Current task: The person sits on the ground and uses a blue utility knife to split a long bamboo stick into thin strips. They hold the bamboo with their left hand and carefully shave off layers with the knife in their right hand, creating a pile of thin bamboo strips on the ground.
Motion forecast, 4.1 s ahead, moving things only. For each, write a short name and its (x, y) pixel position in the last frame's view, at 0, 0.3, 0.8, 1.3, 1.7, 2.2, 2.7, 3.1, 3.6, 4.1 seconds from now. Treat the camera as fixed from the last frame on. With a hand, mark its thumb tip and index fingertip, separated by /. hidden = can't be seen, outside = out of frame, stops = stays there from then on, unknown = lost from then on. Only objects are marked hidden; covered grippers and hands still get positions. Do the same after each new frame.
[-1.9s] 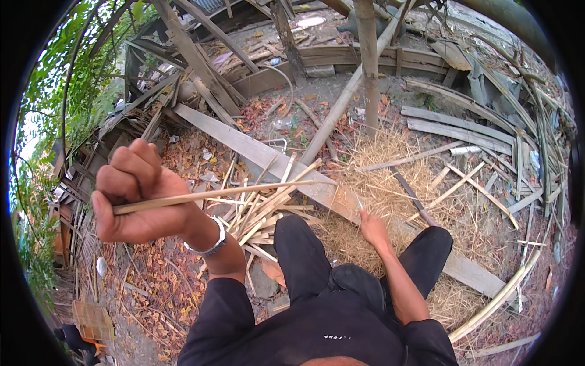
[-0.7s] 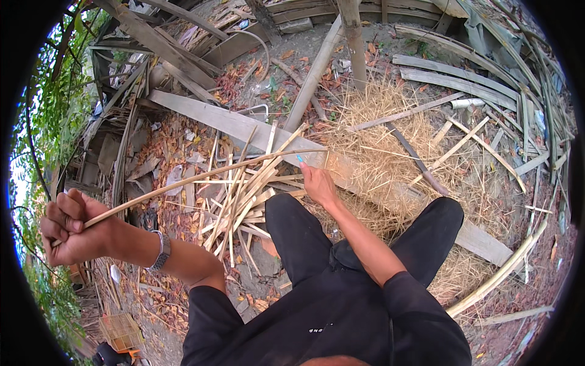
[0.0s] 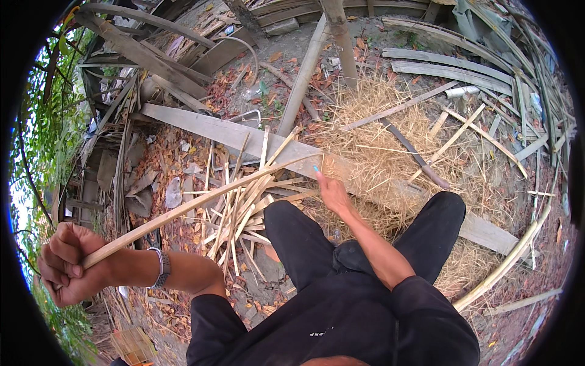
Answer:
long bamboo strip: (206, 198) (212, 195) (211, 196) (206, 208) (215, 215) (212, 204) (212, 193) (208, 200) (221, 188) (218, 193)
blue utility knife: (316, 169) (322, 166) (328, 168) (327, 171) (294, 191) (315, 185) (309, 176) (312, 168) (335, 177) (330, 168)
left hand: (51, 274)/(65, 279) (50, 270)/(65, 278) (49, 275)/(65, 277) (40, 273)/(50, 263) unknown
right hand: (318, 173)/(322, 189) (320, 168)/(324, 184) (327, 168)/(329, 182) (333, 179)/(332, 192) (302, 199)/(306, 210) (321, 191)/(321, 205) (310, 182)/(316, 196) (316, 173)/(322, 188) (337, 180)/(341, 190) (330, 172)/(333, 189)

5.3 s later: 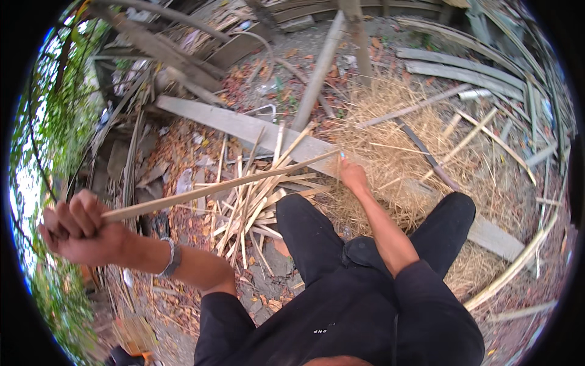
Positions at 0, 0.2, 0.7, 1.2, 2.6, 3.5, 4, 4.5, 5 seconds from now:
long bamboo strip: (219, 187) (157, 211) (118, 240) (151, 247) (159, 215) (157, 219) (135, 237) (104, 274) (120, 261)
blue utility knife: (344, 156) (290, 157) (169, 220) (328, 179) (298, 177) (359, 182) (260, 208) (149, 263) (189, 214)
left hand: (41, 226)/(65, 240) (29, 232)/(57, 232) unknown
right hand: (341, 159)/(347, 169) (301, 165)/(311, 199) (194, 253)/(224, 257) (329, 195)/(340, 202) (305, 187)/(316, 205) (352, 181)/(360, 189) (283, 225)/(297, 243) (170, 298)/(225, 296) (227, 245)/(261, 253)

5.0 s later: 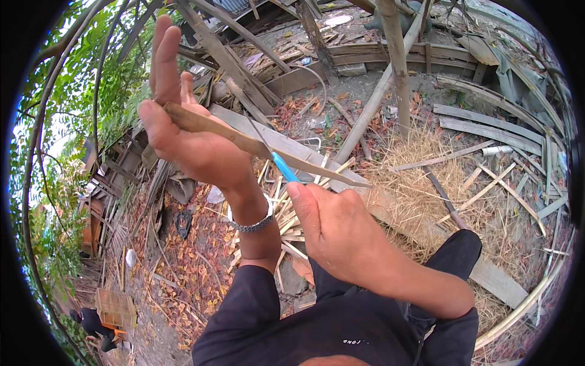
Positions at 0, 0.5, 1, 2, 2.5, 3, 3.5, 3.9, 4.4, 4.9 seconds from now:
long bamboo strip: (265, 151) (274, 161) (272, 164) (274, 169) (282, 183) (281, 174) (276, 172) (274, 179) (273, 186) (276, 177)
blue utility knife: (283, 167) (344, 191) (331, 185) (330, 187) (349, 197) (358, 196) (407, 220) (348, 195) (364, 194) (382, 211)
left hand: (142, 110)/(168, 31) (135, 115)/(169, 119) (127, 131)/(169, 127) (127, 138)/(165, 136) (130, 152)/(173, 147) (126, 141)/(167, 138) (126, 136)/(164, 130) (118, 145)/(140, 148) (118, 159)/(136, 164) (126, 142)/(142, 147)
right hand: (309, 189)/(319, 212) (340, 199)/(345, 221) (342, 196)/(347, 217) (342, 196)/(349, 216) (351, 203)/(358, 226) (352, 203)/(358, 219) (409, 221)/(410, 229) (356, 202)/(358, 220) (366, 200)/(368, 219) (380, 207)/(383, 220)

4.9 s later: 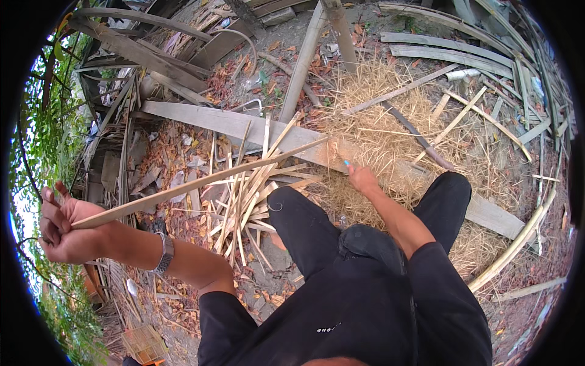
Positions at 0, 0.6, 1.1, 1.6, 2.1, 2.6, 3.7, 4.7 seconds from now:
long bamboo strip: (201, 182) (202, 186) (207, 182) (203, 183) (201, 186) (168, 206) (175, 212) (183, 211)
blue utility knife: (346, 164) (318, 153) (303, 152) (332, 147) (326, 152) (270, 178) (290, 167) (297, 179)
left hand: (47, 235)/(57, 234) (50, 241)/(59, 235) (51, 245)/(65, 248) (52, 232)/(63, 236) (50, 237)/(62, 237) (47, 254)/(66, 256) (44, 270)/(64, 263) (45, 272)/(63, 266)
right hand: (343, 161)/(351, 173) (328, 154)/(334, 169) (308, 158)/(322, 171) (333, 152)/(341, 165) (333, 154)/(341, 166) (284, 186)/(295, 203) (294, 177)/(310, 189) (302, 183)/(317, 192)

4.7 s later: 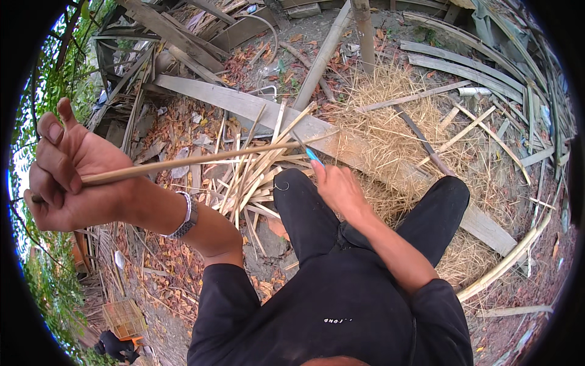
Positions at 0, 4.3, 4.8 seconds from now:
blue utility knife: (312, 156) (339, 146) (344, 142)
right hand: (317, 159)/(328, 172) (341, 150)/(343, 164) (348, 143)/(352, 155)

